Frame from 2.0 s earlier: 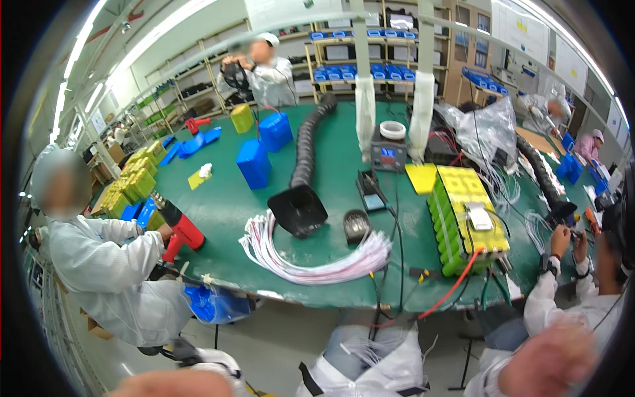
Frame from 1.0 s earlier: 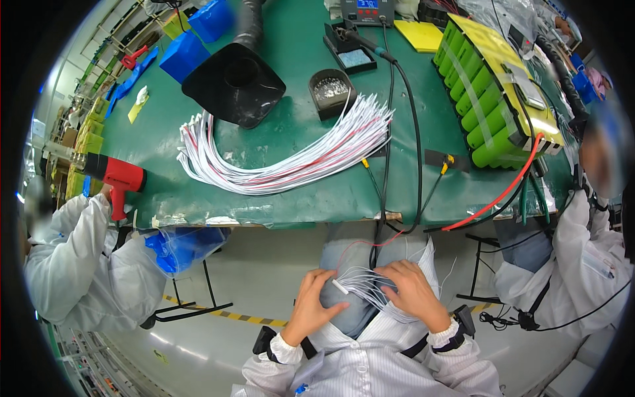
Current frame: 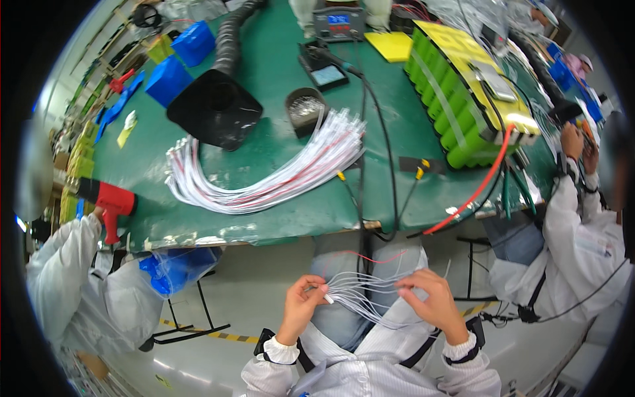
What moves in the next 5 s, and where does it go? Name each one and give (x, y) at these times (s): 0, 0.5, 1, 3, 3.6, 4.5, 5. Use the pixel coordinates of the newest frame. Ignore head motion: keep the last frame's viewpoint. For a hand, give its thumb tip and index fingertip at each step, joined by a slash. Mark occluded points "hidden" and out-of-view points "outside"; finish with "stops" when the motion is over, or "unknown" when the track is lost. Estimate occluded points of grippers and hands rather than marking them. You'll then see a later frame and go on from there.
white wire harness with connector: (359, 294) (357, 298) (343, 296) (360, 298) (357, 293) (459, 345) (426, 290)
white wire harness with connector: hidden hidden hidden (439, 288) (484, 288) (520, 275) (556, 306)
left hand: (324, 287)/(322, 281) (341, 297)/(330, 278) (317, 310)/(303, 294) (333, 306)/(317, 288) (331, 302)/(324, 283) (442, 347)/(442, 342) (401, 293)/(398, 294)
right hand: (403, 292)/(401, 284) (212, 216)/(212, 200) (191, 163)/(200, 159) (492, 316)/(490, 298) (496, 303)/(492, 303) (487, 303)/(504, 301) (545, 313)/(540, 321)

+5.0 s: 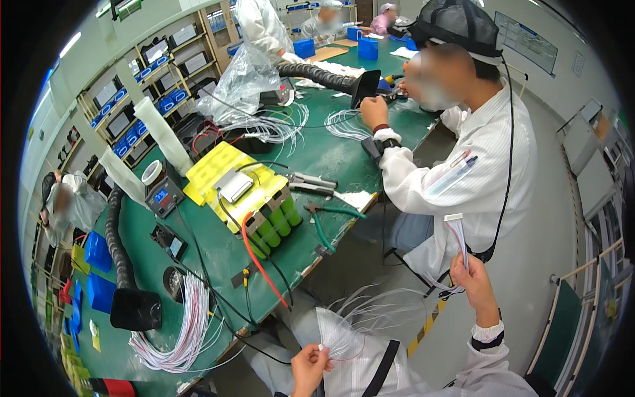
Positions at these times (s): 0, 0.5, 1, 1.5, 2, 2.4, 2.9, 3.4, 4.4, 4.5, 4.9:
white wire harness with connector: (347, 332) (312, 346) (306, 373) (296, 352) (293, 348) (294, 349) (297, 348) (295, 348) (277, 362) (274, 363) (261, 354)
white wire harness with connector: (462, 250) (301, 359) (312, 355) (294, 370) (291, 382) (290, 382) (294, 383) (294, 385) (289, 375) (284, 375) (281, 375)
left hand: (325, 350)/(326, 351) (299, 373)/(301, 373) (289, 377)/(296, 376) (278, 379)/(280, 377) (277, 384)/(284, 379) (275, 384)/(285, 380) (283, 385)/(288, 382) (287, 386)/(289, 385) (269, 389)/(271, 386) (263, 391)/(266, 389) (262, 394)/(258, 391)
right hand: (453, 269)/(459, 275) (297, 364)/(291, 358) (300, 365)/(305, 361) (297, 372)/(291, 367) (287, 382)/(285, 378) (289, 380)/(287, 378) (292, 379)/(288, 376) (290, 381)/(288, 376) (289, 353)/(285, 350) (299, 340)/(297, 336) (389, 282)/(391, 277)

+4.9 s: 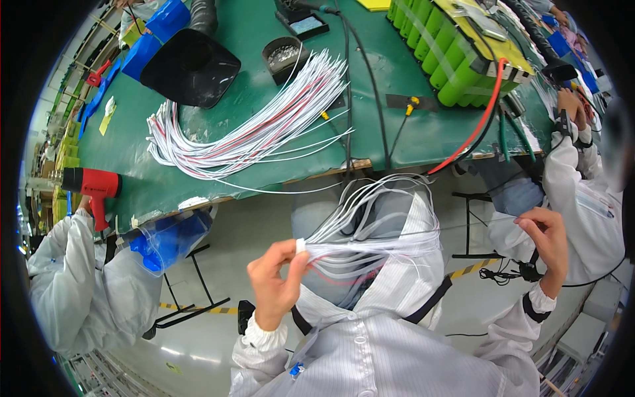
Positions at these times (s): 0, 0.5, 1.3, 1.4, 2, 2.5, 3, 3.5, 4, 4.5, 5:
white wire harness with connector: (352, 208) (391, 243) (382, 222) (382, 221) (387, 213) (379, 215) (378, 216) (375, 215) (364, 222) (362, 216) (360, 218)
white wire harness with connector: (359, 250) (384, 275) (342, 274) (342, 275) (335, 271) (326, 263) (325, 265) (323, 257) (336, 255) stops
left hand: (314, 262)/(311, 255) (351, 280)/(347, 273) (326, 272)/(323, 266) (327, 273)/(324, 267) (321, 267)/(318, 266) (316, 252)/(311, 254) (314, 251)/(311, 252) (297, 246)/(297, 251) (316, 254)/(310, 247) (313, 266)/(316, 241) (312, 266)/(311, 242)
right hand: (518, 231)/(520, 228) (426, 255)/(422, 231) (345, 266)/(352, 259) (345, 269)/(352, 259) (346, 258)/(343, 254) (323, 251)/(330, 243) (322, 249)/(326, 243) (336, 236)/(338, 233) (332, 251)/(333, 244) (332, 239)/(334, 237) (329, 239)/(331, 240)

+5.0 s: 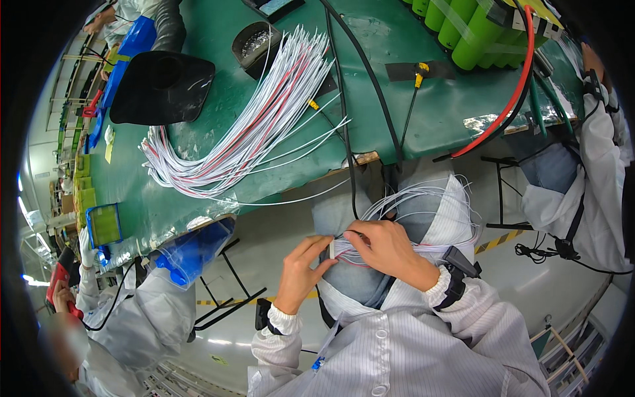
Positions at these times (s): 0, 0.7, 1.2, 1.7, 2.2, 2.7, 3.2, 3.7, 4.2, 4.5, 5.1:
white wire harness with connector: (382, 206) (379, 211) (376, 215) (377, 215) (375, 215) (382, 208) (379, 211) (382, 208) (385, 205) (397, 196) (402, 194)
white wire harness with connector: (355, 252) (364, 249) (377, 250) (379, 250) (378, 250) (385, 249) (381, 249) (383, 251) (367, 253) (366, 253) (357, 253)
green-handled wire cutters: (542, 96) (542, 96) (542, 96) (542, 96) (542, 96) (542, 96) (542, 96) (542, 96) (542, 96) (542, 96) (524, 87)
left hand: (335, 263)/(331, 238) (331, 260)/(333, 236) (333, 259)/(332, 237) (334, 259)/(333, 236) (336, 259)/(333, 237) (335, 259)/(332, 238) (336, 260)/(332, 237) (332, 262)/(329, 238) (447, 250)/(450, 217) (444, 234)/(442, 228) (429, 226)/(426, 223)
right hand: (349, 235)/(353, 235) (366, 230)/(367, 229) (417, 224)/(420, 219) (449, 221)/(449, 218) (460, 230)/(459, 227) (458, 221)/(458, 217) (459, 222)/(458, 220) (456, 222)/(455, 219) (456, 229)/(455, 225) (460, 232)/(459, 228) (512, 117)/(534, 79)

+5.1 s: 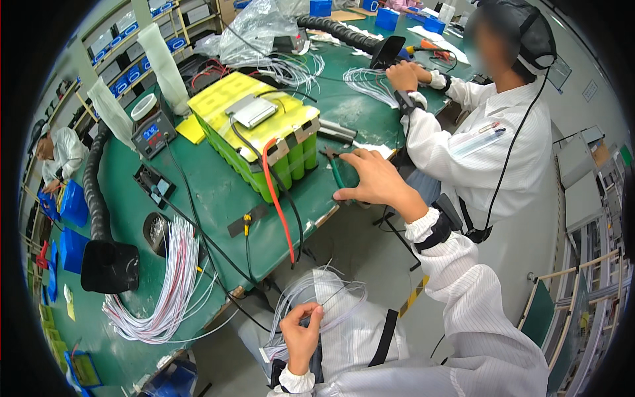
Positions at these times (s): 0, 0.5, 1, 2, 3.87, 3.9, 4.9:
white wire harness with connector: (288, 298) (284, 301) (282, 301) (283, 303) (273, 322) (274, 322) (281, 315)
green-handled wire cutters: (337, 167) (365, 288) (357, 321) (352, 324) (330, 181) stops
left hand: (320, 309)/(318, 308) (318, 310)/(317, 310) (322, 312)/(324, 310) (323, 317)/(325, 315) (183, 373)/(184, 371) (182, 373)/(184, 370) (273, 350)/(258, 334)
right hand: (338, 197)/(346, 151) (364, 310)/(349, 295) (368, 339)/(346, 323) (363, 340)/(344, 329) (293, 359)/(289, 352) (289, 358)/(287, 353) (277, 347)/(268, 337)

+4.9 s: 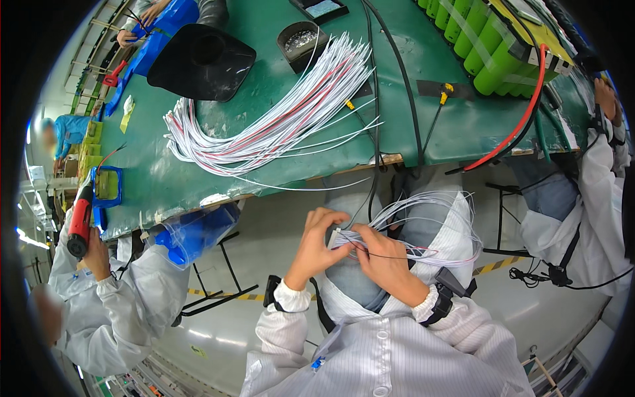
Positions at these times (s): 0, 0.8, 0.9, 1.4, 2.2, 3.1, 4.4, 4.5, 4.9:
white wire harness with connector: (387, 213) (399, 214) (399, 216) (402, 212) (410, 206) (373, 244) (388, 206) stops
white wire harness with connector: (367, 244) (355, 252) (351, 252) (355, 256) (372, 259) (374, 256) (355, 256) stops
left hand: (350, 245)/(347, 218) (312, 221)/(321, 218) (307, 217)/(319, 212) (315, 211)/(330, 206) (305, 216)/(318, 207) (305, 215)/(317, 205) (310, 210)/(324, 202) (310, 208)/(324, 201) (323, 249)/(310, 227)
right hand: (357, 244)/(358, 228) (352, 252)/(350, 239) (353, 247)/(353, 239) (356, 236)/(358, 234) (355, 242)/(359, 241) (404, 240)/(405, 237) (361, 248)/(366, 245) (361, 246)/(366, 244) (360, 242)/(366, 242)

